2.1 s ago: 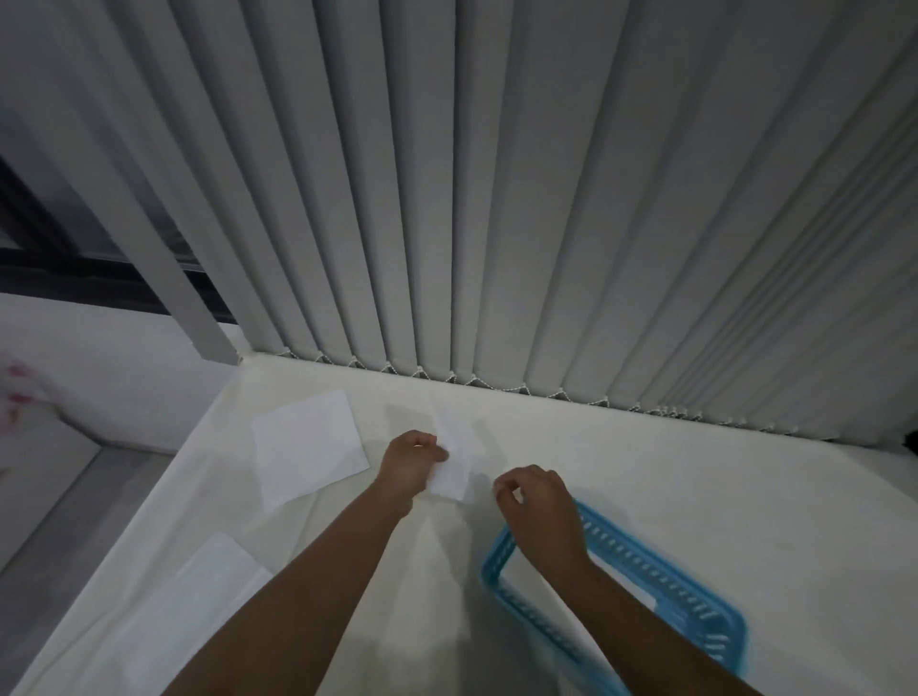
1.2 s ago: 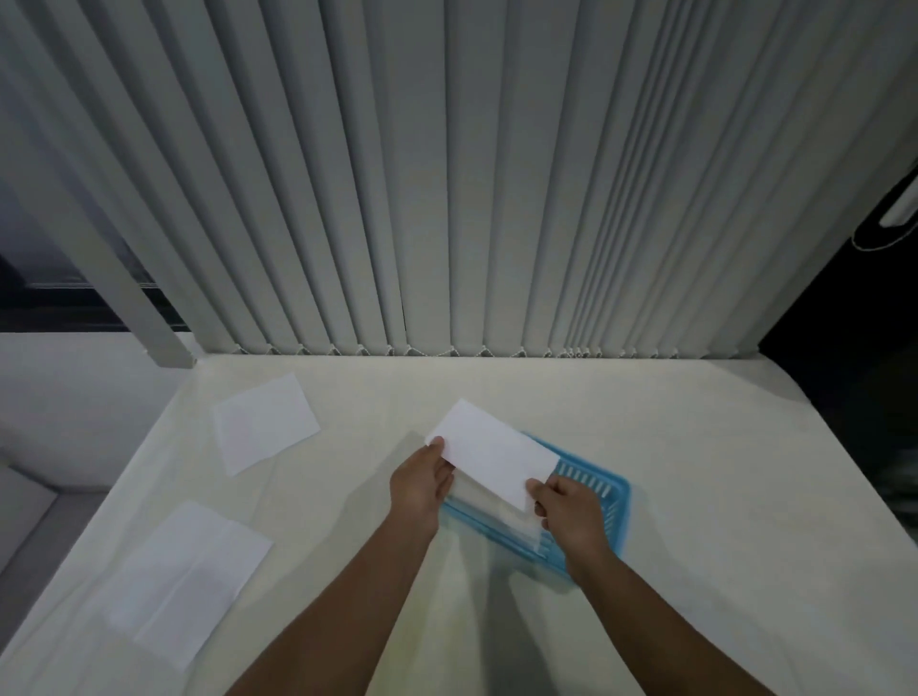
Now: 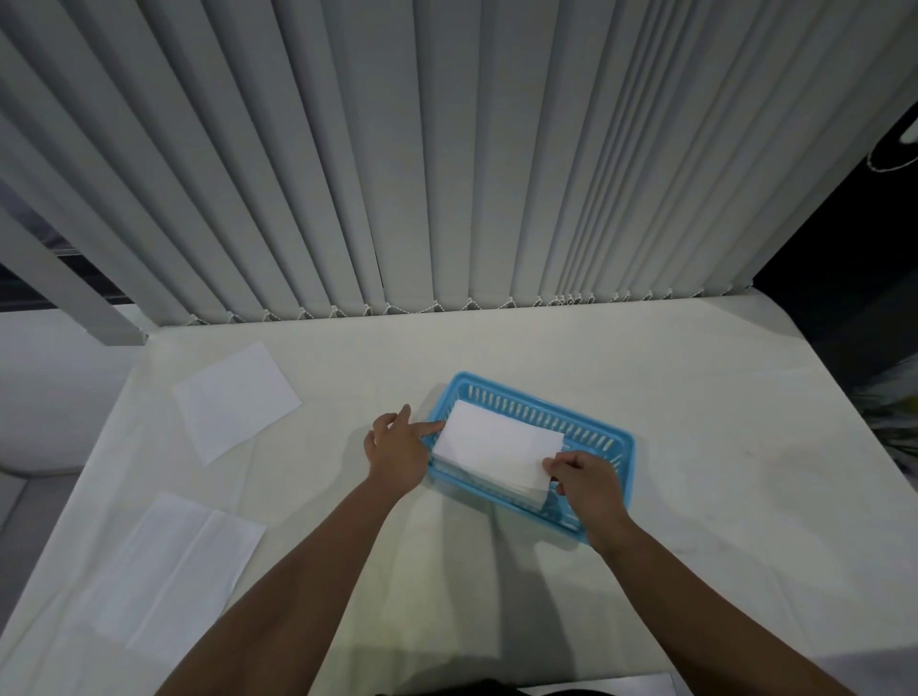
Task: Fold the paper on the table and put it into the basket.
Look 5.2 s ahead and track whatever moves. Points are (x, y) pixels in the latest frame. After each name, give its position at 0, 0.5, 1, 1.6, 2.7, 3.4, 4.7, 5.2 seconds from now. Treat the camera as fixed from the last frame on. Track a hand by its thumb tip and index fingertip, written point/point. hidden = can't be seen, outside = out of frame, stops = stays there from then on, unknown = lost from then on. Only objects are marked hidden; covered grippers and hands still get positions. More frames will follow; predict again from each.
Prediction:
white paper sheet: (498, 448) (343, 470) stops
white paper sheet: (174, 577) (174, 577) (174, 577) (174, 577) (174, 577) (174, 579) (210, 583) (201, 568)
blue plastic basket: (529, 458) (529, 458) (529, 458) (528, 461) (371, 475) stops
left hand: (409, 439)/(438, 421) (447, 419)/(460, 393) (488, 450)/(475, 402) (423, 407)/(445, 419) (253, 431)/(265, 436) (118, 602)/(89, 575) (153, 591)/(151, 565) (183, 566)/(159, 580)
right hand: (547, 461)/(547, 470) (561, 455)/(565, 441) (529, 484)/(550, 436) (589, 458)/(621, 449) (394, 489)/(458, 458) (171, 540)/(174, 503) (253, 588)/(238, 568) (245, 590)/(242, 582)

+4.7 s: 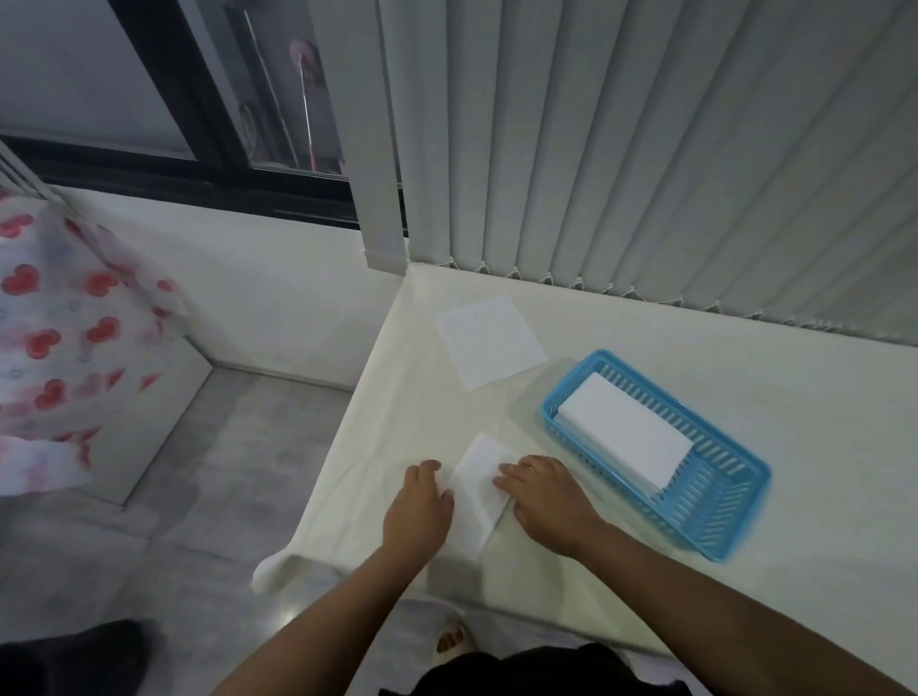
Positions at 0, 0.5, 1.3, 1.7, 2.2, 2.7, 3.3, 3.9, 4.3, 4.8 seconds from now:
white paper sheet: (475, 495) (479, 480) (528, 414) (610, 401) (639, 431) (633, 423) (628, 425) (631, 425) (615, 418) (615, 418)
left hand: (449, 486)/(439, 463) (473, 472)/(458, 477) (496, 400)/(499, 399) (570, 386)/(574, 388) (572, 383)/(570, 396) (557, 365)/(574, 392) (561, 366)/(566, 383) (565, 362)/(564, 374) (617, 419)/(603, 383) (547, 360)/(534, 335)
right hand: (525, 510)/(503, 489) (533, 510)/(519, 502) (566, 450)/(567, 457) (639, 441)/(665, 462) (688, 464)/(684, 476) (682, 453)/(681, 467) (675, 451)/(674, 462) (683, 443)/(696, 457) (641, 458)/(662, 430) (604, 389)/(626, 363)

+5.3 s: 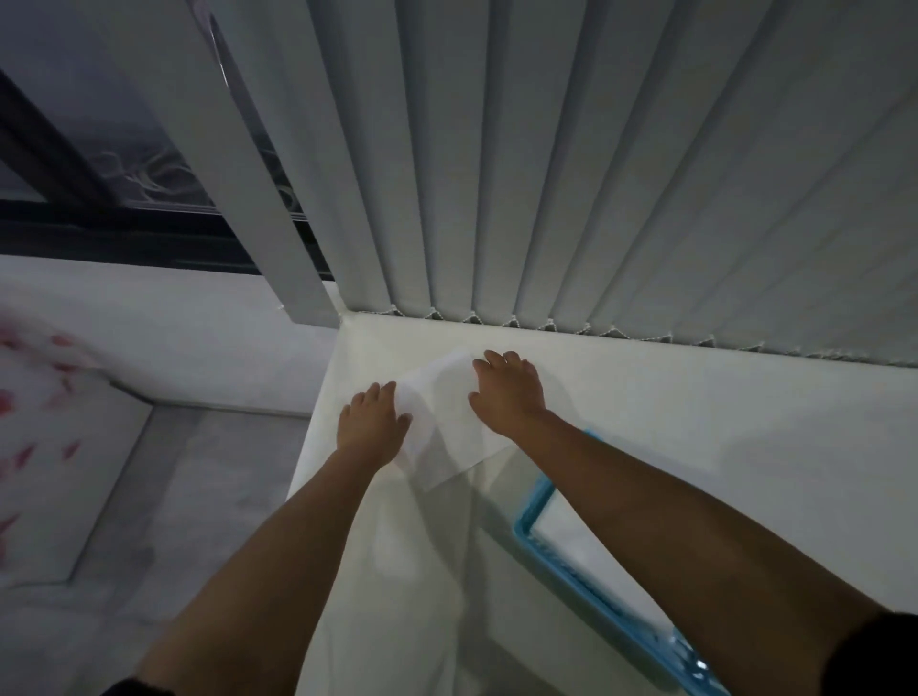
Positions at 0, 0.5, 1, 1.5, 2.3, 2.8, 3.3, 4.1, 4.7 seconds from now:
white paper sheet: (448, 419) (442, 422) (461, 444) (470, 434) (483, 389) (599, 511) (643, 571) (631, 563) (643, 579)
left hand: (408, 412)/(389, 382) (395, 398)/(399, 380) (426, 449)/(434, 422) (445, 422)/(437, 403) (475, 421)/(472, 420) (535, 479)/(540, 480) (536, 500)/(541, 494) (508, 488)/(545, 480) (596, 527)/(589, 475)
right hand: (474, 390)/(481, 368) (461, 377)/(456, 341) (492, 401)/(478, 404) (520, 443)/(497, 429) (507, 451)/(504, 477) (635, 551)/(650, 583) (701, 604)/(709, 628) (681, 595)/(684, 613) (663, 622)/(668, 542)

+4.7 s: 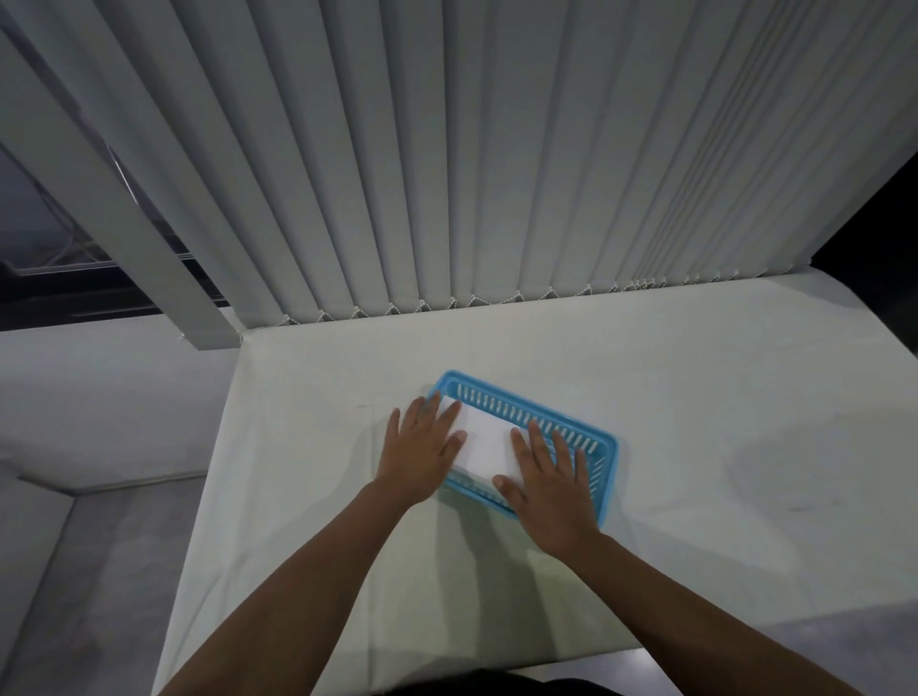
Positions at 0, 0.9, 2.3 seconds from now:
blue plastic basket: (514, 453) (512, 455) (729, 332)
left hand: (457, 430)/(451, 397) (440, 419)/(429, 390) (670, 310)/(654, 323)
right hand: (500, 472)/(517, 430) (552, 489)/(590, 458) (797, 329)/(811, 330)

